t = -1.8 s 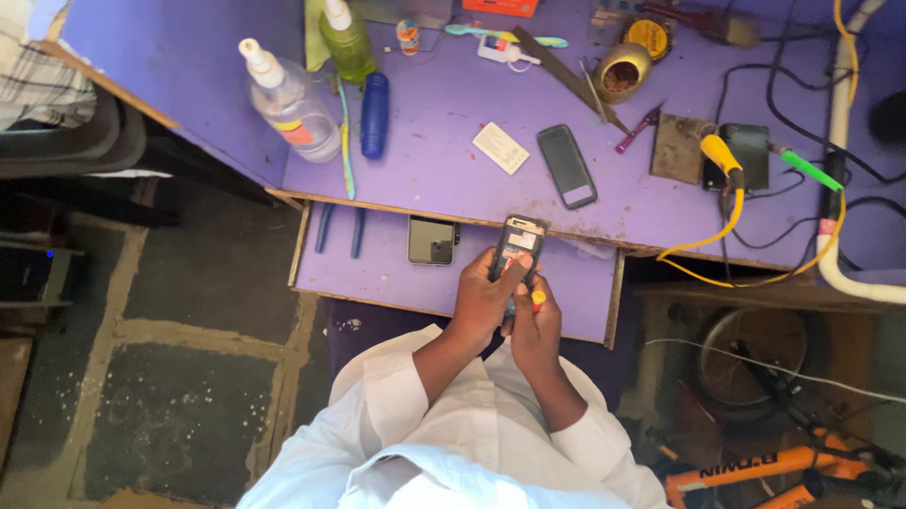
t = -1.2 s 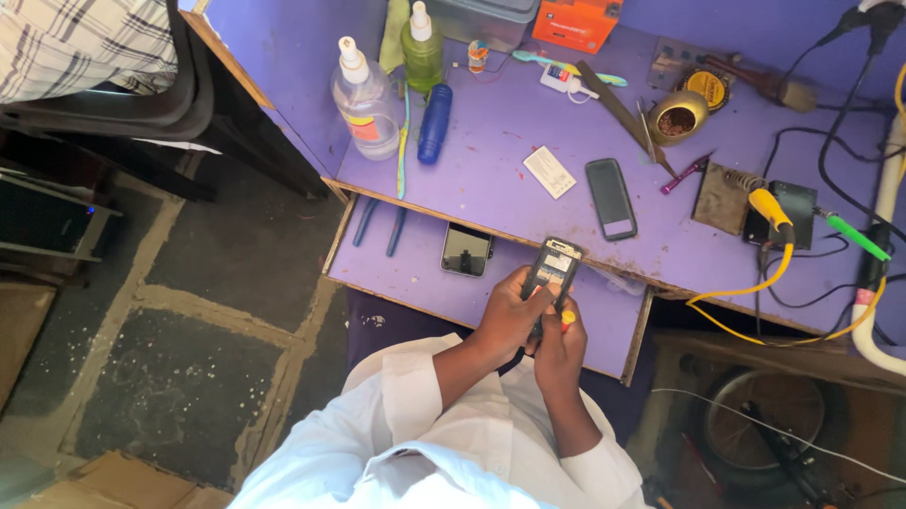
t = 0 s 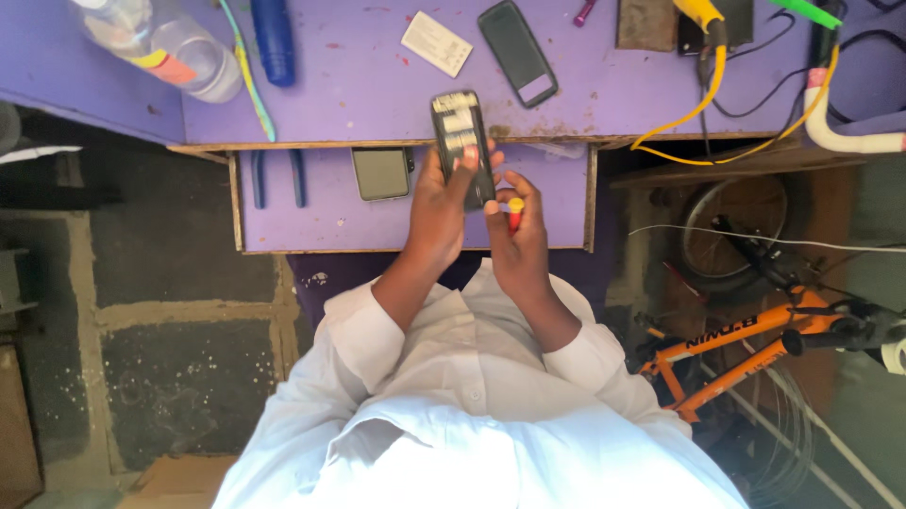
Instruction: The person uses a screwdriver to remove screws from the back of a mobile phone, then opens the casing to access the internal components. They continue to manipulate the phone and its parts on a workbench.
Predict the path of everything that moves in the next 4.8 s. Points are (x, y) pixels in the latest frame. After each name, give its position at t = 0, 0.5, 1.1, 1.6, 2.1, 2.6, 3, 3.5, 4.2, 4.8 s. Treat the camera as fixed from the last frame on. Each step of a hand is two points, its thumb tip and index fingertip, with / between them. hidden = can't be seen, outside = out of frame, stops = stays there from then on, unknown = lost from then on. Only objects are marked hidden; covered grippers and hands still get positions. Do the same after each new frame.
black mobile phone with open back: (463, 148) (523, 13) (505, 28) (468, 147) (459, 170) (473, 168) (474, 166) (478, 172) (486, 269) (483, 277)
red and yellow screwdriver: (514, 215) (556, 221) (567, 214) (566, 193) (553, 204) (551, 205) (551, 204) (561, 199) (575, 269) (540, 268)
left hand: (468, 150)/(473, 137) (505, 64)/outside (510, 41)/(505, 20) (463, 166)/(464, 130) (396, 164)/(460, 145) (448, 193)/(464, 148) (461, 193)/(466, 143) (466, 200)/(472, 149) (455, 235)/(499, 194) (457, 241)/(508, 206)
right hand: (491, 201)/(507, 171) (532, 213)/(548, 193) (572, 215)/(558, 196) (564, 199)/(567, 176) (558, 207)/(558, 173) (556, 208)/(557, 178) (555, 209)/(560, 177) (562, 204)/(587, 179) (577, 289)/(651, 297) (533, 283)/(594, 290)

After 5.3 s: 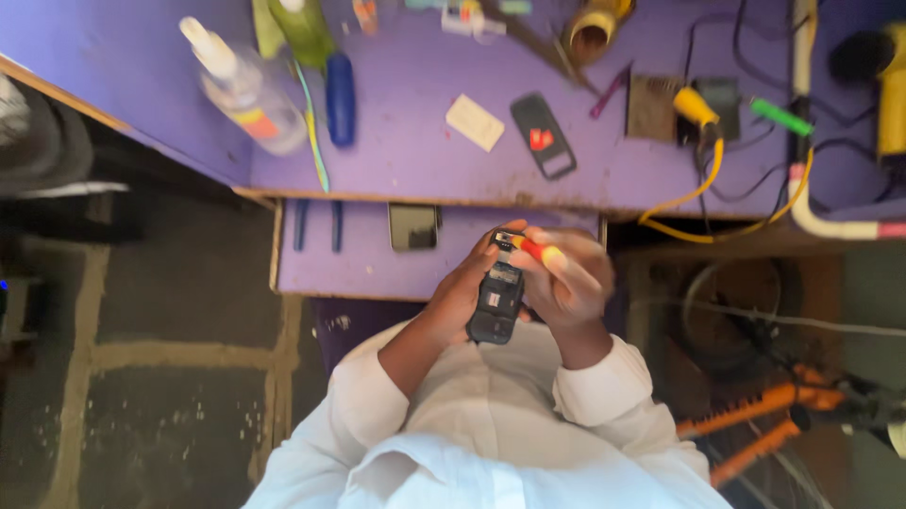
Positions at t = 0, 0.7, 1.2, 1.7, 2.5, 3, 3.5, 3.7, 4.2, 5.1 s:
black mobile phone with open back: (500, 290) (486, 181) (475, 175) (473, 170) (474, 170) (475, 167) (477, 169) (478, 172) (493, 178) (481, 175)
red and yellow screwdriver: (532, 249) (524, 140) (526, 139) (540, 136) (543, 135) (537, 135) (531, 136) (535, 134) (557, 150) (544, 139)
left hand: (492, 246)/(520, 225) (502, 184)/(498, 157) (480, 204)/(477, 152) (478, 200)/(474, 144) (479, 200)/(473, 147) (479, 196)/(474, 148) (481, 199)/(475, 152) (479, 202)/(473, 154) (491, 208)/(486, 160) (481, 204)/(477, 156)
right hand: (513, 250)/(553, 251) (511, 143)/(528, 129) (511, 145)/(532, 132) (523, 147)/(549, 126) (526, 131)/(555, 119) (527, 134)/(550, 123) (526, 139)/(545, 130) (532, 140)/(545, 128) (537, 147)/(554, 142) (539, 144)/(555, 132)

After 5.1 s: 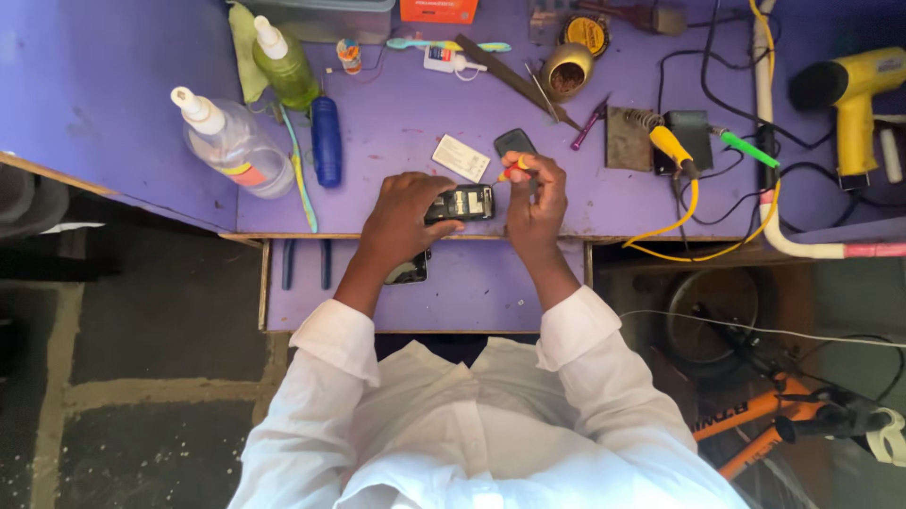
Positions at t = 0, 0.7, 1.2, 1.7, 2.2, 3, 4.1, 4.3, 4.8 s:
red and yellow screwdriver: (512, 168) (516, 170) (532, 175) (520, 196) (519, 196) (503, 192) (507, 205) stops
right hand: (508, 173)/(522, 162) (511, 172)/(528, 158) (535, 179)/(553, 170) (521, 202)/(536, 190) (517, 202)/(533, 191) (497, 200)/(506, 190) (503, 211)/(521, 195) (498, 211)/(514, 201) (503, 208)/(519, 193)

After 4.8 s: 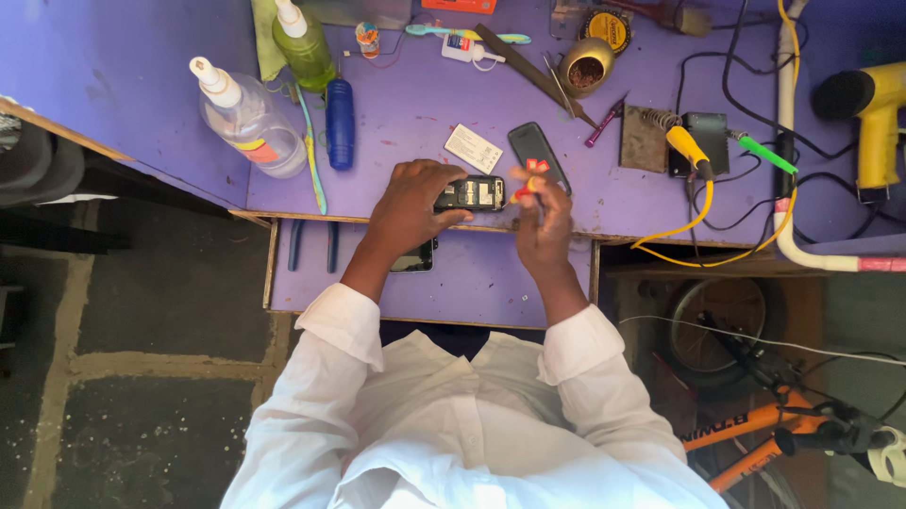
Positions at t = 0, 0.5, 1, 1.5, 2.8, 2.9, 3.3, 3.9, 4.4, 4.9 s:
red and yellow screwdriver: (524, 191) (533, 194) (518, 196) (525, 203) (533, 191) (536, 199) (539, 192) (529, 188) (496, 196) (487, 198)
left hand: (468, 222)/(462, 175) (468, 223)/(462, 176) (468, 225)/(463, 176) (469, 223)/(461, 175) (470, 221)/(468, 174) (470, 221)/(468, 174) (471, 219)/(467, 173) (471, 225)/(465, 158) stops
right hand: (519, 200)/(537, 184) (519, 196)/(544, 190) (516, 194)/(528, 184) (511, 202)/(534, 196) (527, 197)/(550, 182) (521, 201)/(551, 191) (543, 193)/(561, 188) (533, 194)/(554, 184) (495, 199)/(509, 188) (475, 203)/(499, 195)

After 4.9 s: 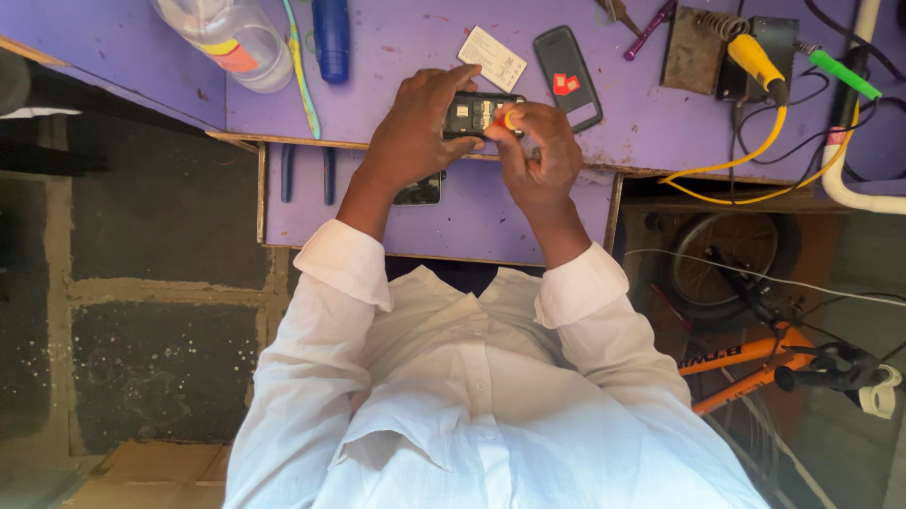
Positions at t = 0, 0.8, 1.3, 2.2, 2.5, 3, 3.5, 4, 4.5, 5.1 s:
black mobile phone with open back: (476, 115) (473, 117) (468, 123) (468, 126) (468, 129) (459, 135) (452, 147) (450, 140) (460, 116) (459, 121)
red and yellow screwdriver: (503, 122) (497, 123) (478, 123) (487, 135) (490, 134) (487, 139) (468, 156) (468, 151) (474, 143) (482, 120)
left hand: (478, 152)/(476, 66) (474, 149)/(474, 69) (474, 156)/(472, 75) (480, 157)/(469, 81) (474, 156)/(465, 84) (463, 166)/(454, 95) (456, 176)/(451, 109) (456, 171)/(451, 103) (458, 152)/(453, 84) (461, 155)/(459, 98)
right hand: (488, 129)/(518, 118) (480, 132)/(506, 120) (475, 132)/(494, 117) (463, 154)/(493, 130) (481, 142)/(494, 128) (476, 141)/(495, 131) (466, 162)/(481, 143) (464, 159)/(475, 147) (458, 144)/(477, 135) (475, 126)/(494, 110)

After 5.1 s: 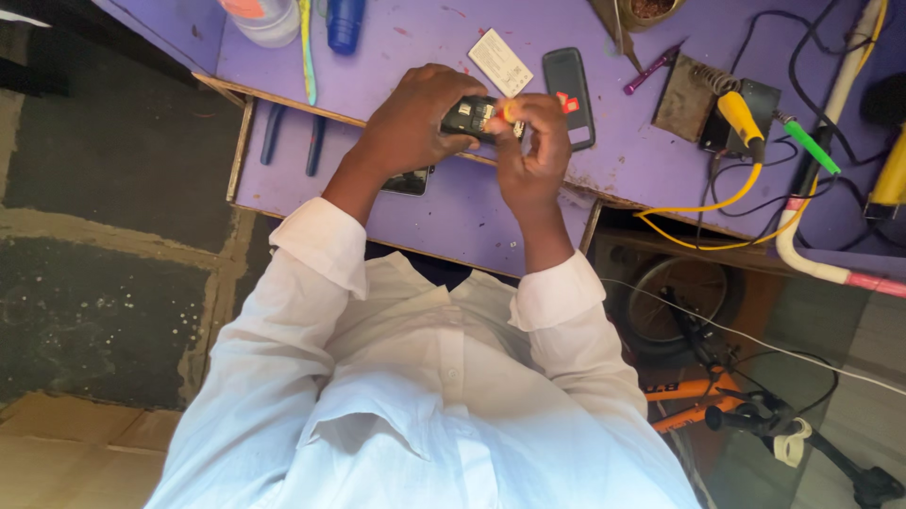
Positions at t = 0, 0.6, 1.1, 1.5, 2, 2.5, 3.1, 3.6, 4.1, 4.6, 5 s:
black mobile phone with open back: (474, 116) (483, 118) (483, 117) (482, 117) (478, 120) (479, 114) (486, 114) (489, 109) (490, 109) (493, 115) (499, 117)
red and yellow screwdriver: (501, 119) (529, 116) (529, 82) (523, 83) (525, 78) (511, 76) (511, 74) (518, 75) (528, 71) (545, 73) (609, 137)
left hand: (469, 150)/(479, 94) (475, 149)/(474, 125) (479, 148)/(477, 132) (477, 146)/(477, 133) (475, 143)/(477, 130) (475, 143)/(477, 132) (476, 142)/(483, 133) (480, 139)/(483, 128) (485, 137)/(486, 128) (485, 139)/(484, 128) (489, 116)/(488, 108)
right hand: (493, 123)/(515, 111) (533, 124)/(558, 109) (530, 85)/(550, 74) (523, 88)/(541, 77) (499, 78)/(535, 72) (493, 75)/(526, 58) (514, 79)/(525, 66) (520, 80)/(536, 63) (524, 81)/(547, 67) (546, 80)/(577, 57) (613, 143)/(651, 136)

